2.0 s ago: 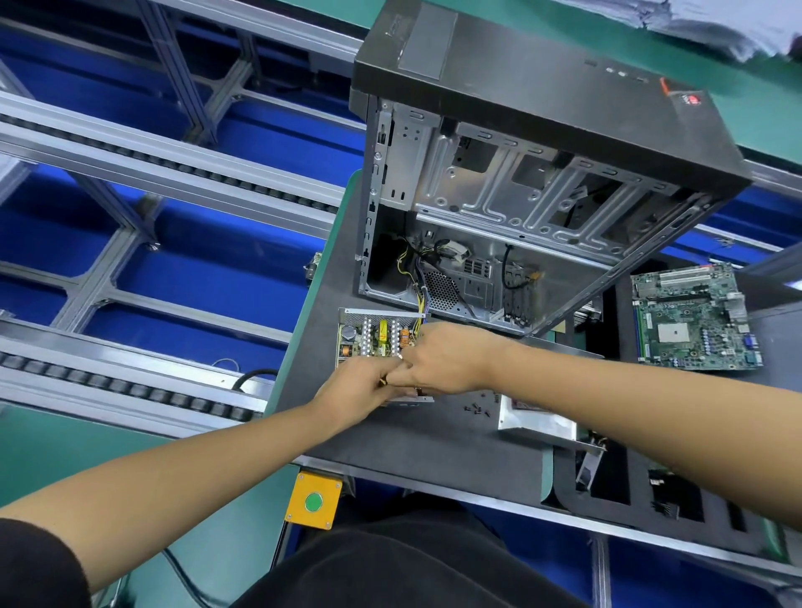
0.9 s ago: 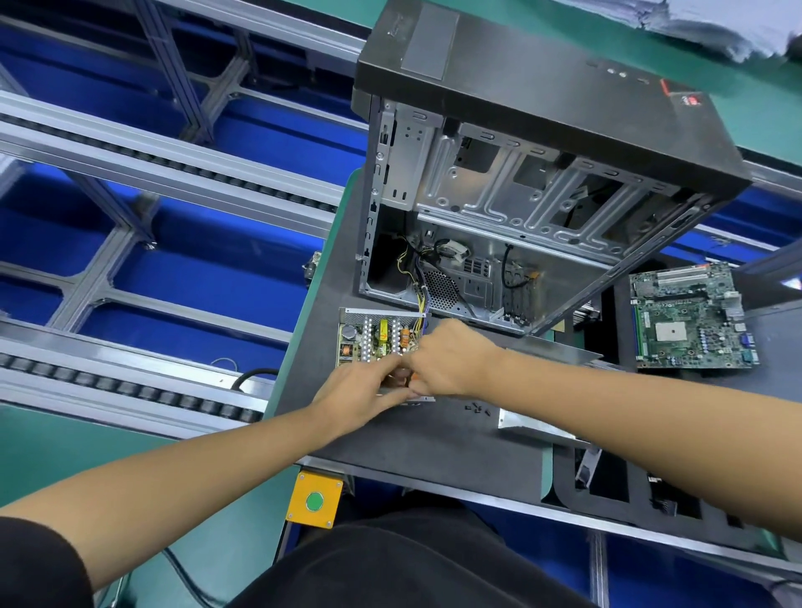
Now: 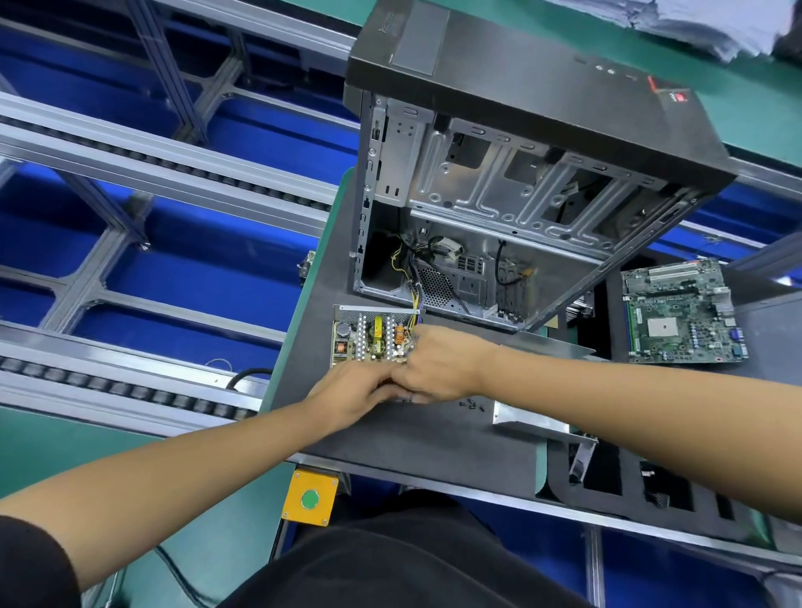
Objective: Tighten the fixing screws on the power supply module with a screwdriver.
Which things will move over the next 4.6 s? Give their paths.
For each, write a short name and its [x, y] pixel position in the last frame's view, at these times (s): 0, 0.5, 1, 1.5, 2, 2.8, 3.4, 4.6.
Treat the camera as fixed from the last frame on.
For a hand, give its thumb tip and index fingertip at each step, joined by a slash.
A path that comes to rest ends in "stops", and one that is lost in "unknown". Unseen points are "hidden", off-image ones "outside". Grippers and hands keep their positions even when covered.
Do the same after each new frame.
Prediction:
orange and black screwdriver: hidden hidden hidden hidden hidden hidden [545, 345] [429, 298]
left hand: [401, 392]/[401, 380] [411, 392]/[403, 374] [408, 391]/[401, 375] [404, 386]/[398, 375] [404, 385]/[396, 378] [408, 384]/[404, 365] [471, 380]/[474, 366] [369, 343]/[365, 334]
right hand: [394, 383]/[412, 369] [395, 377]/[417, 361] [392, 374]/[420, 372] [398, 369]/[425, 366] [395, 372]/[426, 371] [409, 358]/[424, 356] [544, 343]/[549, 349] [440, 293]/[448, 299]

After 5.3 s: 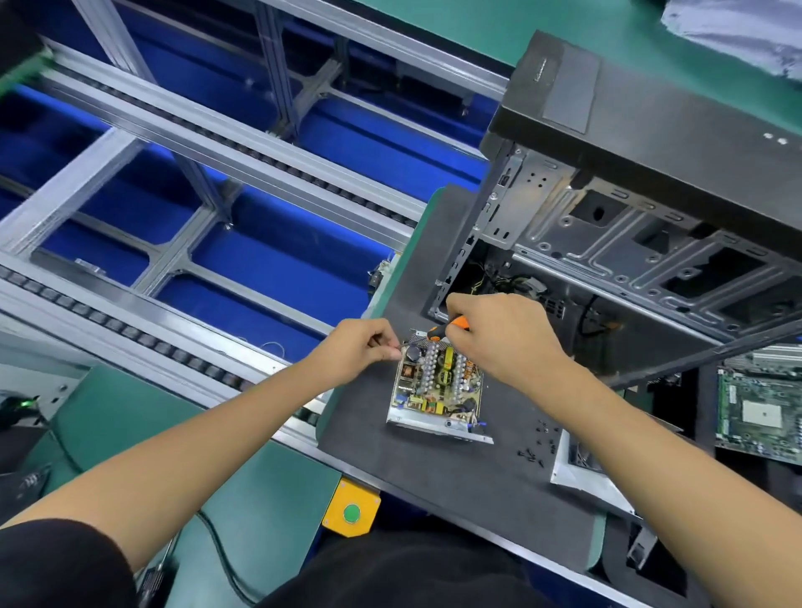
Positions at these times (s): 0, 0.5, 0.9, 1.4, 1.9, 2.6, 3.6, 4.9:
orange and black screwdriver: [452, 326] [444, 324] [444, 321] [446, 322] [443, 335] [453, 331] [436, 329] [426, 333]
left hand: [400, 358]/[397, 353] [393, 346]/[394, 347] [394, 347]/[395, 348] [396, 349]/[399, 346] [398, 357]/[402, 354] [400, 358]/[400, 346] [411, 382]/[418, 358] [413, 378]/[397, 364]
right hand: [460, 321]/[464, 325] [458, 317]/[464, 322] [460, 320]/[467, 323] [461, 318]/[473, 323] [450, 329]/[454, 329] [464, 324]/[470, 323] [438, 324]/[448, 321] [427, 333]/[434, 326]

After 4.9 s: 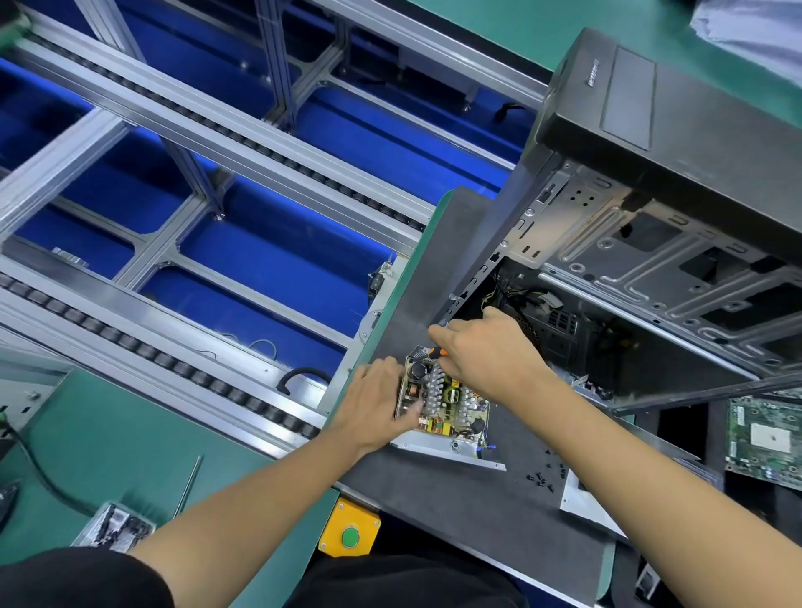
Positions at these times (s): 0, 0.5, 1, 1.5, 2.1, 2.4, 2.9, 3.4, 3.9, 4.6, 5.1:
orange and black screwdriver: [440, 352] [437, 352] [435, 352] [433, 350] [434, 350] [433, 351] [434, 348] [426, 349] [422, 352] stops
left hand: [422, 397]/[404, 380] [426, 391]/[401, 360] [415, 383]/[405, 367] [401, 367]/[398, 359] [407, 370]/[406, 365] [406, 371]/[407, 365] [406, 375]/[399, 354] [408, 374]/[400, 358] [408, 373]/[400, 360] [405, 369]/[405, 358] [406, 366]/[406, 360]
right hand: [441, 352]/[449, 344] [439, 350]/[445, 342] [436, 352]/[443, 342] [435, 346]/[446, 343] [440, 343]/[450, 344] [439, 345]/[449, 344] [434, 346]/[446, 341] [427, 351]/[437, 342] stops

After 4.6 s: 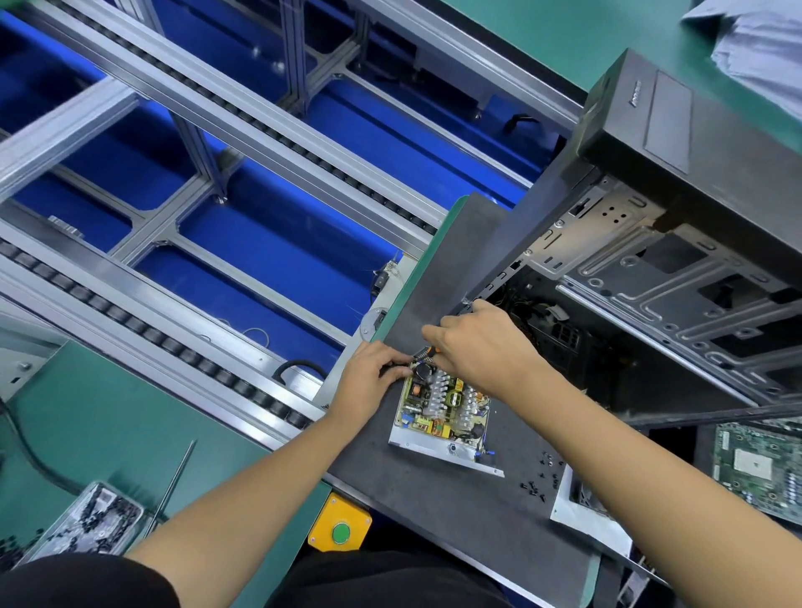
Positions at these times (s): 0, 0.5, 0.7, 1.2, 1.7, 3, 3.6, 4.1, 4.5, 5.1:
orange and black screwdriver: [430, 351] [429, 350] [430, 350] [430, 350] [433, 350] [433, 348] [432, 347] [428, 334] stops
left hand: [409, 369]/[410, 358] [410, 366]/[410, 361] [411, 366]/[409, 361] [410, 363]/[406, 360] [411, 363]/[408, 361] [411, 364]/[410, 354] [411, 364]/[410, 354] [423, 356]/[415, 350] [419, 353]/[415, 346] [430, 357]/[424, 349]
right hand: [435, 348]/[441, 343] [434, 348]/[441, 343] [434, 346]/[442, 344] [434, 346]/[445, 345] [433, 348]/[440, 343] [434, 344]/[440, 342] [432, 341]/[439, 340] [418, 338]/[430, 328] [415, 345]/[417, 327] [424, 339]/[430, 321]

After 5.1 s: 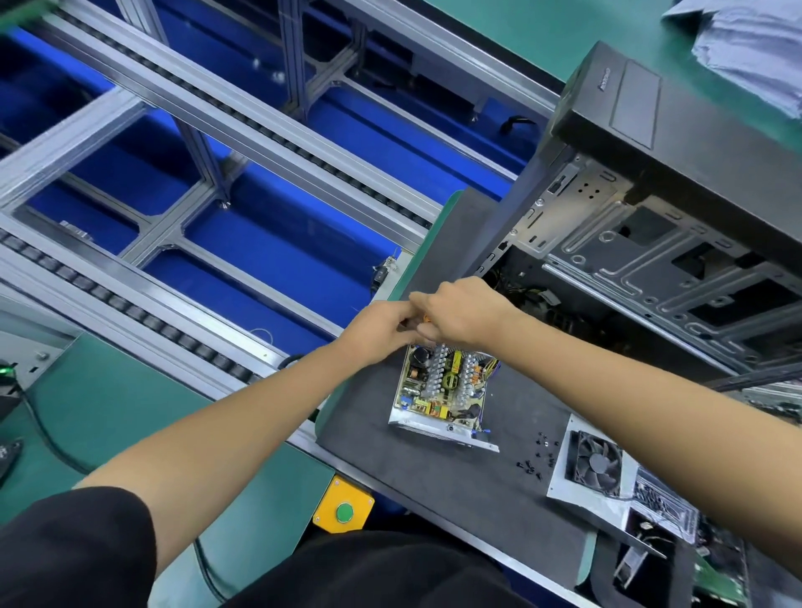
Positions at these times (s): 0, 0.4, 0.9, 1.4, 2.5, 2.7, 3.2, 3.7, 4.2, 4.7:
left hand: [427, 340]/[420, 331] [433, 345]/[428, 327] [430, 341]/[423, 335] [425, 342]/[435, 332] [423, 341]/[426, 333] [418, 341]/[441, 332] [421, 339]/[426, 334] [417, 340]/[425, 343] stops
right hand: [420, 320]/[426, 304] [421, 313]/[423, 300] [419, 318]/[427, 306] [422, 318]/[410, 305] [415, 327]/[409, 304] [418, 333]/[406, 319] [414, 330]/[413, 308] [417, 335]/[415, 322] [425, 335]/[416, 322] [432, 335]/[420, 324]

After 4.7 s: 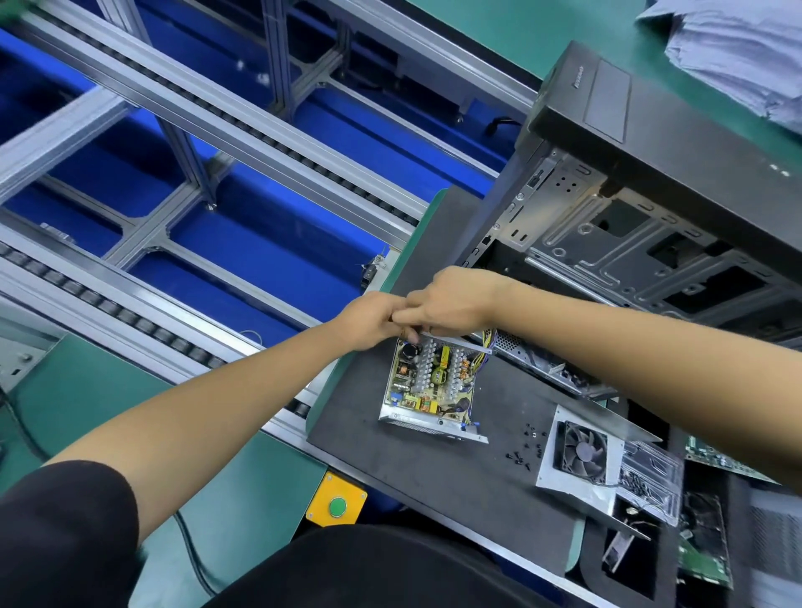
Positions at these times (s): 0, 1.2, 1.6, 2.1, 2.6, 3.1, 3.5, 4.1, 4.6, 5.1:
orange and black screwdriver: hidden hidden hidden hidden hidden [490, 321] [599, 406] [624, 413] [628, 385] [536, 328]
left hand: [409, 336]/[419, 335] [415, 342]/[412, 329] [413, 337]/[422, 328] [412, 344]/[416, 330] [406, 324]/[413, 330] [474, 342]/[491, 324] [534, 415]/[534, 389] [536, 418]/[535, 423] [540, 386]/[545, 386] [460, 350]/[456, 345]
right hand: [420, 328]/[409, 317] [411, 315]/[414, 295] [413, 316]/[405, 302] [412, 320]/[406, 304] [410, 320]/[406, 299] [477, 321]/[489, 307] [609, 400]/[610, 390] [638, 421]/[634, 411] [639, 385]/[654, 378] [550, 327]/[555, 315]

